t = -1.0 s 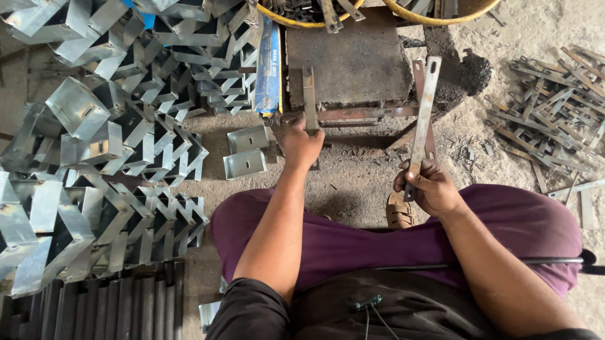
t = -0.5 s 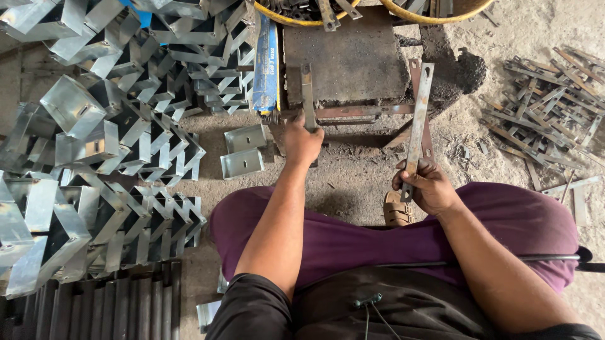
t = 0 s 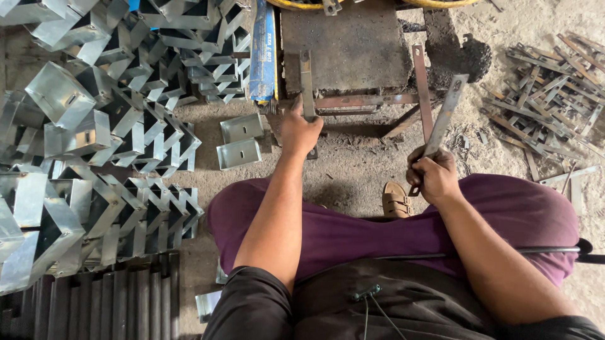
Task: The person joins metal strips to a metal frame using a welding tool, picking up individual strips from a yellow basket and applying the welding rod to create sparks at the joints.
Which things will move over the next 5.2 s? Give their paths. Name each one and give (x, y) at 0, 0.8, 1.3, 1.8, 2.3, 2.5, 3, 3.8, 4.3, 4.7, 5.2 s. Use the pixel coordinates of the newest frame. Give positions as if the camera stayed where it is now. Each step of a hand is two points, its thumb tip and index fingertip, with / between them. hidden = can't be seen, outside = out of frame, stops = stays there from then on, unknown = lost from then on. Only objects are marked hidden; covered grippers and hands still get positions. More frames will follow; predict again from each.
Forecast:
shiny flat metal strip with end holes: (439, 132) (427, 119) (458, 92) (429, 100) (430, 100) (431, 101) (432, 103) (453, 112) (464, 113) (466, 116) (466, 112)
left hand: (319, 118)/(298, 94) (323, 115)/(297, 97) (292, 106)/(276, 97) (284, 105)/(274, 96) (287, 104)/(276, 94) (286, 103)/(276, 93) (288, 106)/(276, 96) (382, 61)/(376, 44) (421, 19)/(411, 11) (401, 19)/(394, 15) (431, 22)/(407, 12)
right hand: (416, 163)/(414, 158) (423, 159)/(430, 137) (448, 117)/(448, 106) (412, 122)/(423, 100) (410, 126)/(422, 103) (412, 126)/(422, 105) (411, 125)/(423, 105) (435, 119)/(449, 99) (435, 124)/(440, 110) (440, 127)/(445, 111) (439, 127)/(445, 111)

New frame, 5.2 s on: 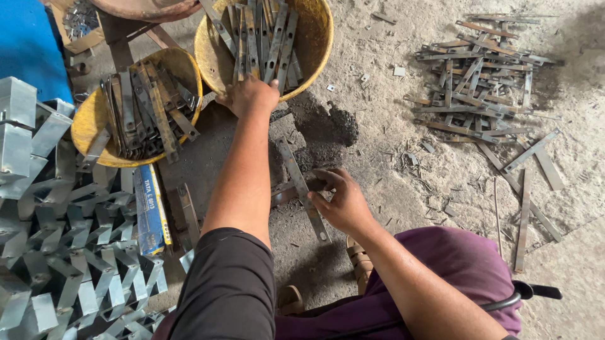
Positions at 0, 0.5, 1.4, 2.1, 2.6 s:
shiny flat metal strip with end holes: (302, 190) (302, 191) (270, 203) stops
dark gray flat metal strip: (275, 44) (276, 43) (286, 159) (248, 286) (251, 286)
left hand: (275, 82)/(253, 82) (286, 88)/(257, 89) (292, 181)/(289, 176) (243, 290)/(241, 282) (253, 290)/(243, 284)
right hand: (311, 194)/(314, 171) (310, 194)/(314, 170) (321, 165)/(328, 146) (245, 286)/(273, 270) (249, 295)/(274, 275)

